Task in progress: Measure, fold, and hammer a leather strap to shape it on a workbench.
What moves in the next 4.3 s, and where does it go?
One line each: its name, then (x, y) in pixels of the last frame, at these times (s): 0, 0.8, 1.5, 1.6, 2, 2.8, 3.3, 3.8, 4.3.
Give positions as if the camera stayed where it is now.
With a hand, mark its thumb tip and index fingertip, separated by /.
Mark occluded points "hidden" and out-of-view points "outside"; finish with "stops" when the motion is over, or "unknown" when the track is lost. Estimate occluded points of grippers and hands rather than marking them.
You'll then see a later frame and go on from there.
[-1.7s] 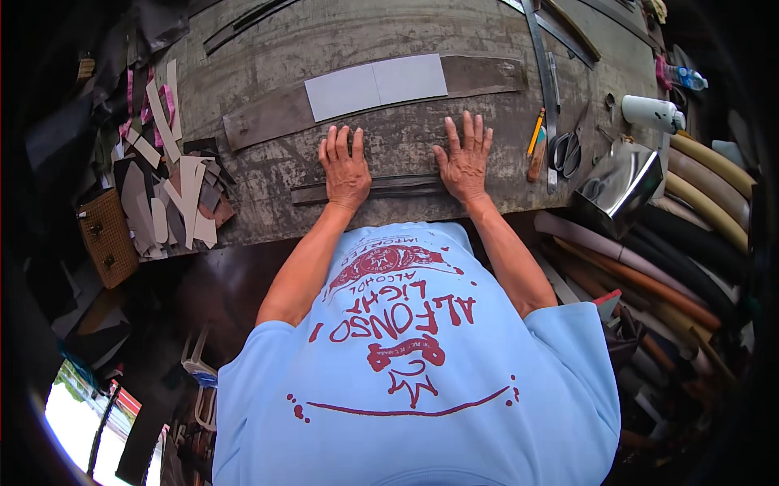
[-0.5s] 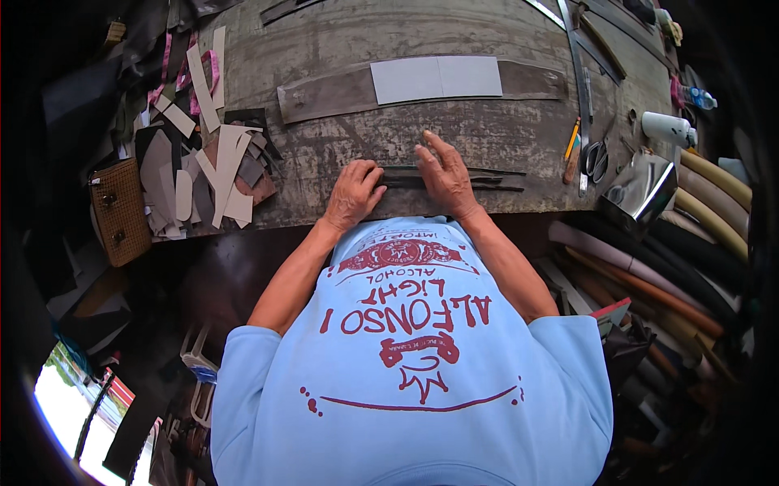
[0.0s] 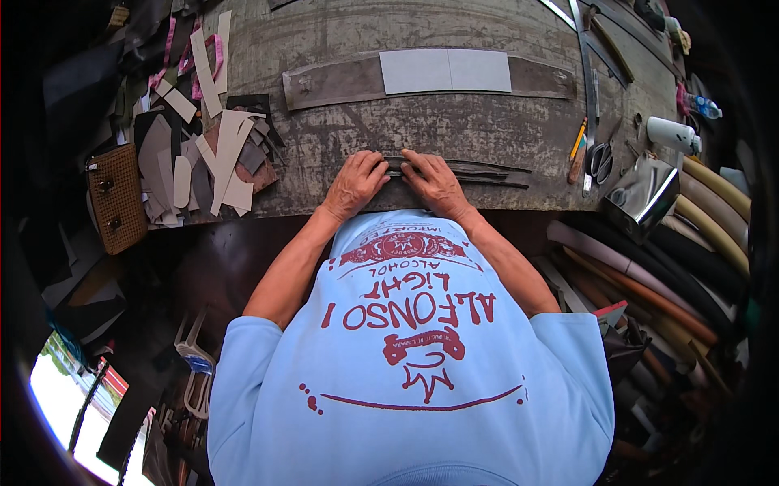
narrow dark leather strap with cord core: (433, 170) (438, 170) (447, 179) (447, 179) (450, 184) (444, 173) (452, 175) (440, 172) (442, 171)
left hand: (387, 180)/(387, 162) (392, 165)/(389, 163) (392, 169)/(386, 169) (392, 171)/(386, 171) (392, 171)/(387, 172) (374, 167)/(363, 141) (403, 186)/(399, 175) (388, 189)/(383, 182) (394, 199)/(388, 191)
right hand: (411, 181)/(407, 164) (408, 169)/(413, 164) (408, 170)/(414, 169) (408, 171)/(414, 170) (408, 174)/(413, 170) (412, 173)/(418, 168) (415, 183)/(421, 177) (438, 190)/(446, 157) (417, 192)/(415, 180)

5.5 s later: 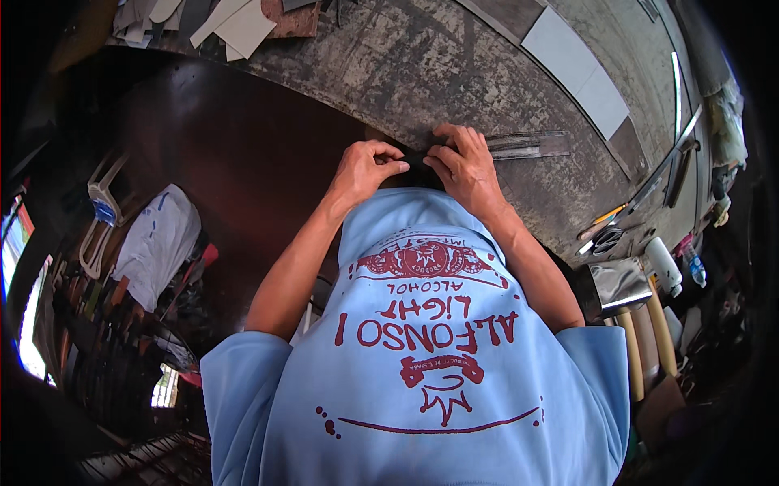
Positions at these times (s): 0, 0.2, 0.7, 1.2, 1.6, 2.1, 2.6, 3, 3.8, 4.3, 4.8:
narrow dark leather strap with cord core: (469, 151) (467, 153) (467, 165) (554, 219) (583, 229) (588, 235) (585, 233) (581, 232) (585, 235) (570, 233) (568, 219)
left hand: (407, 166)/(400, 154) (408, 171)/(402, 157) (418, 173)/(415, 156) (493, 227)/(492, 199) (525, 225)/(524, 202) (529, 217)/(529, 196) (528, 229)/(528, 206) (531, 236)/(528, 211) (540, 230)/(538, 211) (534, 236)/(533, 213) (535, 226)/(533, 203)
right hand: (431, 161)/(436, 153) (431, 164)/(435, 155) (451, 174)/(462, 165) (523, 228)/(541, 225) (553, 234)/(570, 233) (553, 230)/(571, 232) (555, 246)/(575, 237) (561, 250)/(580, 243) (565, 242)/(581, 238) (554, 248)/(585, 232) (558, 239)/(578, 232)

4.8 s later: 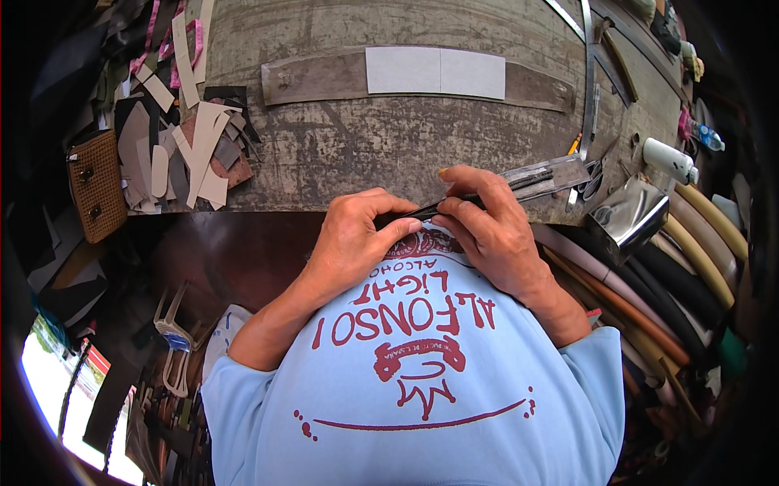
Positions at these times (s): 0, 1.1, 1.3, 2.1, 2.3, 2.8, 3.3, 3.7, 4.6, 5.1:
narrow dark leather strap with cord core: (446, 204) (439, 199) (434, 201) (431, 202) (432, 203) (432, 202) (425, 205) stops
right hand: (444, 224)/(451, 209) (435, 223)/(441, 208) (450, 218)/(455, 194) (448, 208)/(455, 197) (446, 211)/(452, 200) (435, 220)/(440, 209) (443, 219)/(448, 203) (445, 216)/(451, 205) (436, 216)/(442, 205) (450, 220)/(454, 203)

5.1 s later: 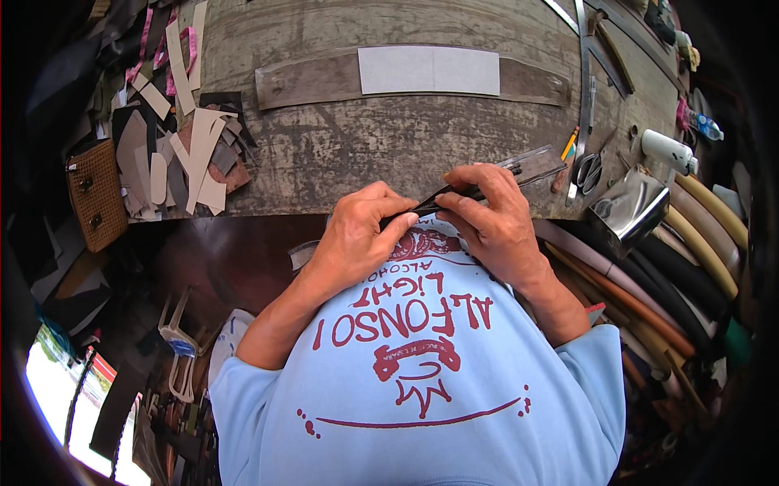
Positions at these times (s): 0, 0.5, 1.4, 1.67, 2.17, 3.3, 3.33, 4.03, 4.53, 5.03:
narrow dark leather strap with cord core: (419, 208) (419, 205) (409, 204) (408, 206) (404, 205) (398, 211) stops
right hand: (446, 218)/(450, 200) (444, 207)/(448, 195) (429, 212)/(435, 200) (438, 214)/(446, 184) (443, 210)/(444, 197) (429, 215)/(435, 205) (427, 216)/(432, 206) (444, 206)/(448, 193) (444, 201)/(451, 193) (438, 204)/(445, 193)

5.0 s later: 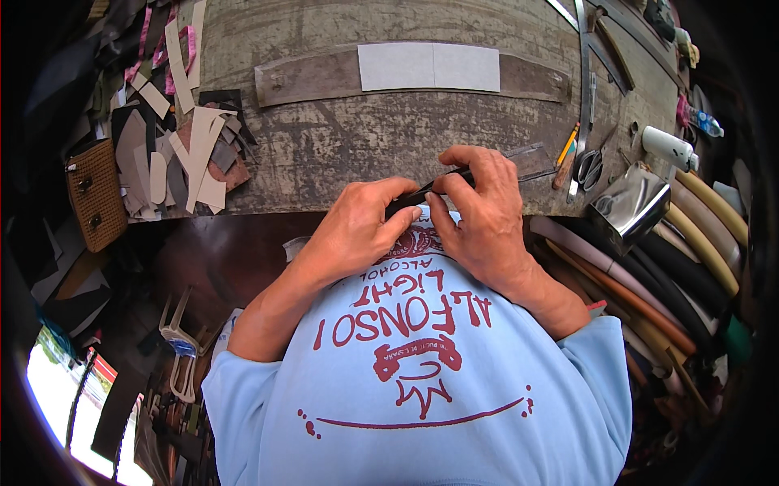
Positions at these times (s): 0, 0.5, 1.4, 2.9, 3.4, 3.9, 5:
left hand: (415, 212)/(415, 191) (416, 209)/(418, 202) (419, 205)/(420, 192) (418, 205)/(418, 193) (420, 204)/(417, 192) (421, 197)/(422, 182) (417, 210)/(420, 195)

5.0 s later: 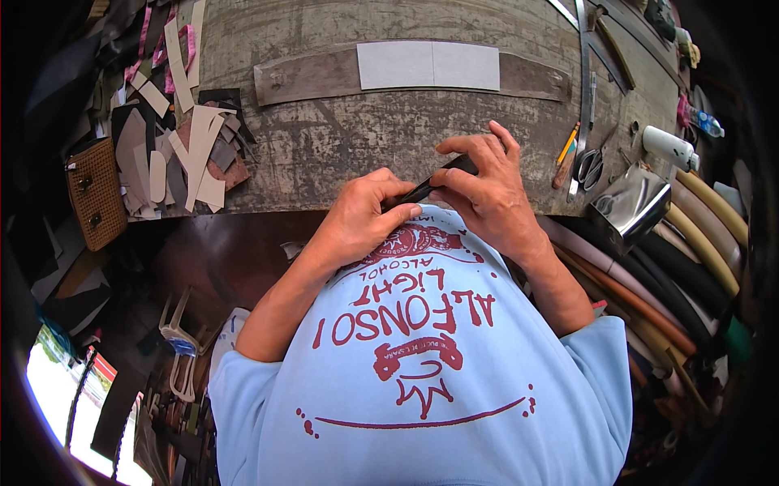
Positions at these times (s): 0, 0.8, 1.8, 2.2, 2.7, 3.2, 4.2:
left hand: (416, 208)/(420, 193) (411, 199)/(414, 185) (412, 199)/(408, 186) (418, 195)/(412, 186) (417, 193)/(416, 180) (421, 195)/(421, 181) (421, 187)/(422, 176)

